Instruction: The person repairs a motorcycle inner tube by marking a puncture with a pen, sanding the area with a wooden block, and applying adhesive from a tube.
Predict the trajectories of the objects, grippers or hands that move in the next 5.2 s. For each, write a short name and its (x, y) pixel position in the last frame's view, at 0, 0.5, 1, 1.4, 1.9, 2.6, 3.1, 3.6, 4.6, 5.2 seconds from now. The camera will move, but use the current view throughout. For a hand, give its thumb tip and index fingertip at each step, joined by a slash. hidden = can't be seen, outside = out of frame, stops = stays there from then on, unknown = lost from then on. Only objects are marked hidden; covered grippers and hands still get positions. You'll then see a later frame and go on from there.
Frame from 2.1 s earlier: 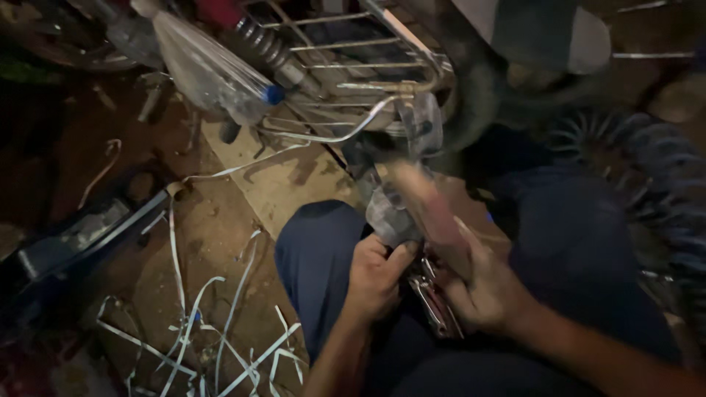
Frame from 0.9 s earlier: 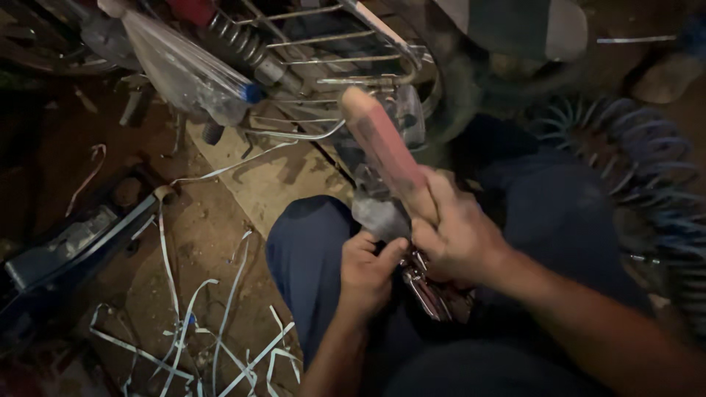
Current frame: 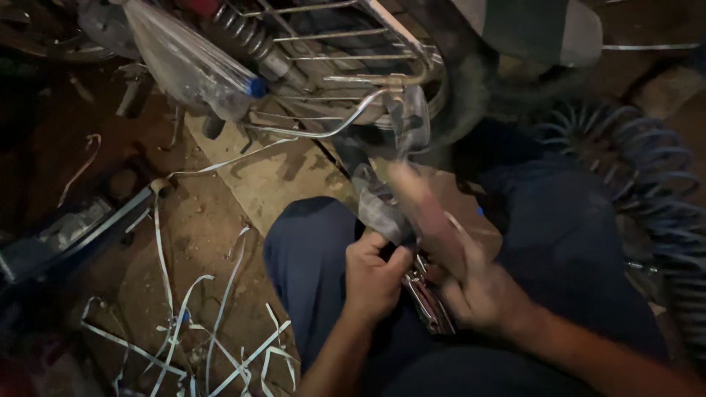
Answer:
wooden block with red sandpaper: (432, 224) (484, 142) (476, 151) (475, 152) (471, 151) (505, 169) (454, 158) (438, 174) (413, 161) (429, 159)
gray rubber inner tube: (382, 212) (407, 216) (429, 224) (430, 232) (426, 231) (419, 222) (421, 218) (413, 224) (403, 225) (391, 233)
left hand: (411, 246)/(416, 234) (413, 246)/(418, 226) (445, 253)/(450, 236) (413, 233)/(439, 229) (404, 229)/(441, 226) (432, 255)/(433, 230) (438, 256)/(443, 252) (436, 262)/(441, 253) (425, 262)/(430, 252) (411, 266)/(414, 257)
right hand: (447, 282)/(457, 228) (465, 204)/(481, 160) (474, 226)/(467, 167) (462, 233)/(461, 175) (460, 227)/(453, 174) (497, 238)/(511, 189) (483, 244)/(498, 186) (471, 243)/(489, 190) (451, 236)/(462, 180) (457, 236)/(466, 188)

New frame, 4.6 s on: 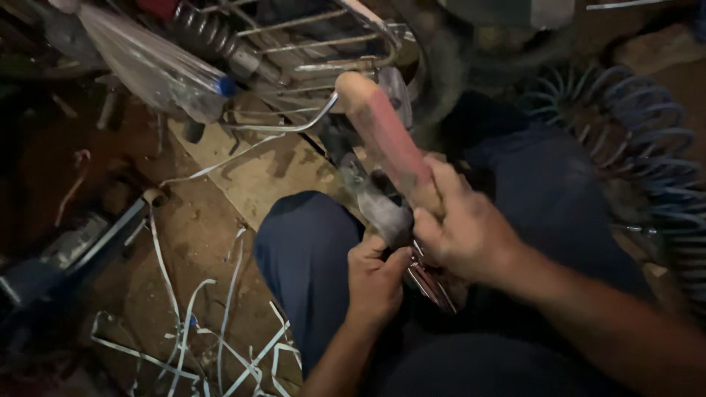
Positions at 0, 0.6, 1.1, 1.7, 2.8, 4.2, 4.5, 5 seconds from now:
wooden block with red sandpaper: (392, 146) (408, 143) (415, 134) (474, 179) (449, 239) (413, 185) (523, 204) (518, 188)
gray rubber inner tube: (384, 213) (373, 222) (372, 214) (373, 217) (380, 209) (384, 219) (402, 221) (397, 226)
left hand: (407, 249)/(412, 239) (393, 254)/(397, 245) (394, 251)/(394, 232) (395, 252)/(393, 231) (400, 246)/(403, 226) (419, 265)/(425, 250) (416, 263)/(420, 241) (413, 267)/(419, 245)
right hand: (433, 222)/(443, 164) (439, 222)/(447, 172) (441, 217)/(446, 172) (469, 243)/(481, 190) (466, 272)/(465, 219) (446, 260)/(452, 200) (495, 270)/(515, 217) (491, 264)/(512, 201)

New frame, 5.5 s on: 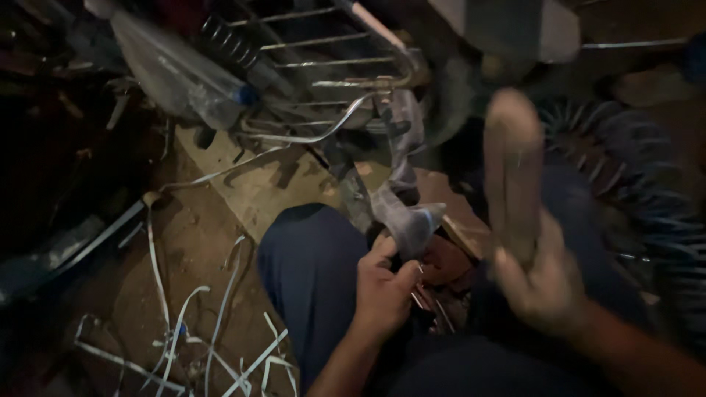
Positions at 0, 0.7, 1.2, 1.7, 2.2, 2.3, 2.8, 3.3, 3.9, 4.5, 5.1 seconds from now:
wooden block with red sandpaper: (513, 179) (442, 218) (445, 220) (433, 221) (435, 212) (410, 170) (410, 162) (399, 170) (429, 137) (496, 172) (474, 230)
gray rubber inner tube: (405, 222) (395, 209) (398, 214) (389, 216) (392, 215) (395, 224) (395, 222) (385, 219) (390, 214) (389, 227) (394, 218)
left hand: (418, 264)/(422, 233) (419, 262)/(428, 242) (417, 265)/(425, 248) (409, 263)/(415, 255) (411, 263)/(417, 251) (409, 261)/(414, 246) (408, 259)/(414, 247) (408, 255)/(411, 247) (409, 253)/(412, 244) (407, 262)/(408, 245) (411, 257)/(411, 238)
right hand: (495, 253)/(516, 205) (454, 278)/(464, 219) (457, 279)/(465, 220) (450, 274)/(462, 214) (449, 270)/(460, 211) (439, 241)/(452, 188) (439, 237)/(452, 189) (434, 242)/(450, 190) (450, 229)/(464, 179) (475, 241)/(490, 188) (481, 273)/(486, 216)

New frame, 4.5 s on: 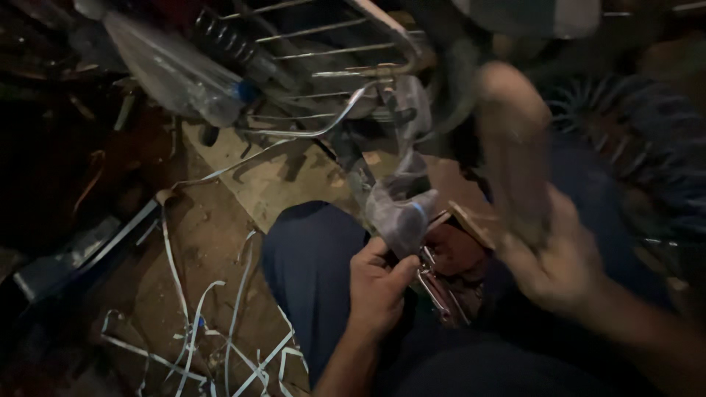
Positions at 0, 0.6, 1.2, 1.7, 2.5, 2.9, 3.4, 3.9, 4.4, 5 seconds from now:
wooden block with red sandpaper: (517, 160) (491, 222) (463, 236) (466, 235) (495, 143) (425, 151) (412, 152) (413, 158) (470, 144) (436, 147)
gray rubber inner tube: (398, 218) (404, 210) (405, 201) (410, 195) (421, 211) (408, 211) (400, 204) (399, 213) (392, 221) (398, 229)
left hand: (417, 256)/(418, 237) (420, 251)/(421, 231) (430, 251)/(436, 238) (437, 243)/(440, 236) (431, 256)/(436, 234) (430, 257)/(437, 243) (428, 259)/(437, 241) (421, 260)/(429, 241) (400, 258)/(402, 230) (384, 237)/(410, 241)
right hand: (492, 235)/(510, 177) (497, 268)/(505, 208) (475, 286)/(478, 229) (477, 287)/(485, 225) (477, 237)/(498, 185) (452, 232)/(470, 173) (449, 238)/(467, 181) (445, 233)/(460, 177) (449, 210)/(467, 169) (424, 216)/(430, 158)

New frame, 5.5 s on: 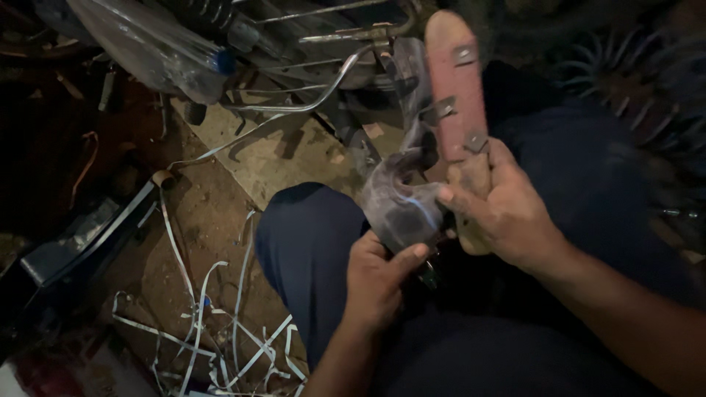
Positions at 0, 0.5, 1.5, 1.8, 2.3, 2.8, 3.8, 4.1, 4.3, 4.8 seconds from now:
wooden block with red sandpaper: (461, 129) (404, 142) (445, 127) (465, 243) (469, 241) (466, 242) (466, 239) (477, 118) (465, 239) (461, 238)
gray rubber inner tube: (403, 210) (385, 209) (406, 215) (393, 209) (403, 204) (403, 202) (400, 208) (400, 210) (401, 208) (395, 205)
left hand: (424, 248)/(421, 225) (417, 243)/(418, 233) (438, 250)/(443, 251) (422, 250)/(426, 240) (426, 247)/(427, 233) (427, 251)/(432, 233) (421, 251)/(427, 228) (422, 251)/(426, 236) (423, 252)/(429, 237) (417, 247)/(424, 245)
right hand: (451, 194)/(465, 145) (438, 228)/(452, 166) (460, 228)/(493, 164) (484, 288)/(498, 225) (488, 277)/(500, 220) (478, 284)/(493, 235) (470, 281)/(501, 220) (472, 234)/(488, 179) (467, 282)/(496, 222) (464, 286)/(488, 222)

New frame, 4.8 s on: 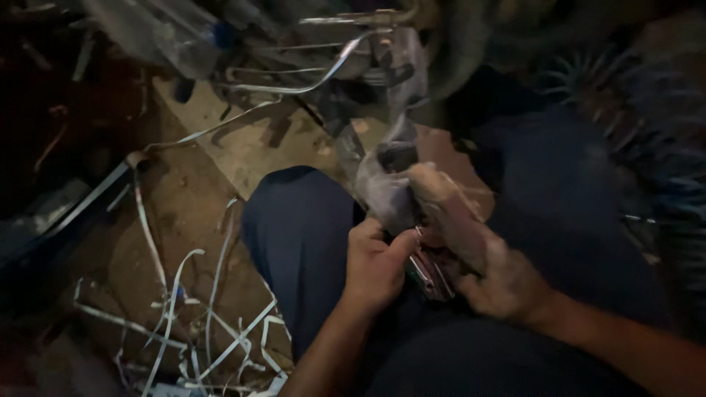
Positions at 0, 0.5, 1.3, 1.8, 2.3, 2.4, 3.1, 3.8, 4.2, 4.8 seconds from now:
wooden block with red sandpaper: (452, 217) (446, 216) (470, 97) (486, 81) (503, 81) (478, 197) (434, 142) (528, 96) (446, 83) (504, 176)
gray rubber inner tube: (386, 193) (382, 192) (390, 187) (392, 177) (395, 176) (397, 175) (395, 170) (396, 172) (392, 169) (405, 170)
left hand: (412, 231)/(418, 228) (409, 230)/(411, 215) (407, 220)/(407, 204) (414, 216)/(417, 202) (414, 211)/(416, 201) (420, 211)/(422, 206) (423, 216)/(427, 202) (415, 207)/(413, 192) (416, 207)/(415, 199) (422, 214)/(425, 197)
right hand: (460, 263)/(476, 198) (456, 253)/(463, 194) (458, 204)/(477, 144) (466, 195)/(490, 137) (467, 195)/(489, 138) (467, 235)/(488, 175) (445, 220)/(460, 161) (479, 200)/(485, 158) (464, 189)/(483, 132) (488, 228)/(515, 165)

